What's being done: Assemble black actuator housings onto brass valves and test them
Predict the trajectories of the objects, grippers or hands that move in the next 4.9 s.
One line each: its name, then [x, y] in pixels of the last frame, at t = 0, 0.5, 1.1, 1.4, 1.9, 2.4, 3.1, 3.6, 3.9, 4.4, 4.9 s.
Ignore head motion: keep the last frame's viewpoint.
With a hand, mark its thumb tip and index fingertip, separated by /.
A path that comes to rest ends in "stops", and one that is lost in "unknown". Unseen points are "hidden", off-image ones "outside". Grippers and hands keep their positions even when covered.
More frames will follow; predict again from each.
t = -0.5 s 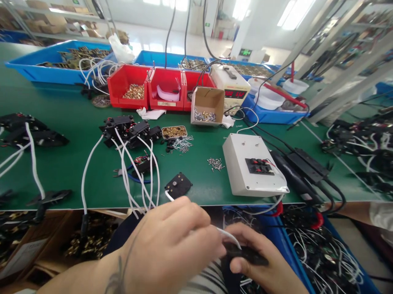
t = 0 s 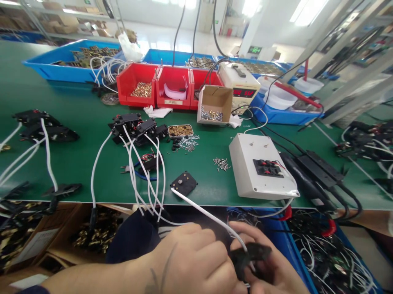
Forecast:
black actuator housing with white cable: [184, 185] [189, 184] [201, 185] [203, 184] [216, 189] [221, 200] [229, 202] [226, 203] [228, 204] [227, 206] [226, 207]
small silver screw: hidden hidden hidden hidden hidden hidden hidden hidden [222, 170] [221, 194] [224, 197]
left hand: [247, 276]/[218, 271] [171, 192]/[168, 195] [193, 179]/[192, 178] [192, 172]/[189, 176] [205, 191]/[206, 182] [221, 201]/[218, 189] [220, 163]/[219, 160] [210, 168]/[212, 172] [215, 171]/[220, 174] [216, 189]/[220, 194] [219, 194]/[225, 198]
right hand: [247, 282]/[231, 225] [239, 259]/[225, 235] [206, 190]/[210, 194] [213, 185]/[220, 182] [231, 185]/[221, 179] [212, 211]/[213, 182] [231, 207]/[224, 189] [227, 209]/[220, 193] [225, 210]/[221, 193] [224, 211]/[219, 192] [222, 212]/[218, 194]

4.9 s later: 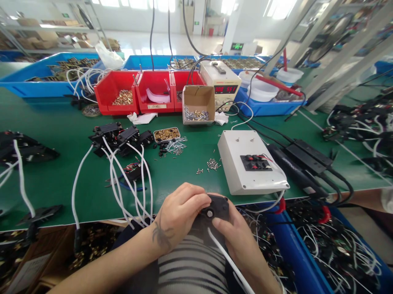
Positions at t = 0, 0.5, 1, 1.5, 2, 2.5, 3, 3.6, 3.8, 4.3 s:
black actuator housing with white cable: [216, 209] [216, 207] [216, 208] [211, 207] [217, 205] [223, 203] stops
small silver screw: hidden [197, 170] [213, 199] hidden hidden hidden hidden hidden hidden hidden
small silver screw: hidden hidden hidden hidden hidden [217, 168] [214, 211] hidden hidden hidden
small silver screw: hidden hidden hidden hidden hidden hidden hidden hidden [202, 171] [221, 201]
left hand: [204, 198]/[211, 201] [196, 173]/[196, 176] [210, 197]/[212, 203] [201, 168]/[202, 170] [206, 166]/[206, 161] [209, 169]/[213, 171] [210, 208]/[215, 214] [198, 169]/[200, 172] [195, 169]/[199, 172] [218, 195]/[222, 202]
right hand: [211, 215]/[207, 197] [213, 215]/[209, 199] [210, 215]/[207, 197] [208, 214]/[206, 197] [213, 211]/[211, 196] [220, 208]/[216, 196] [218, 207]/[216, 195] [222, 204]/[219, 193] [223, 205]/[218, 193] [222, 206]/[215, 194]

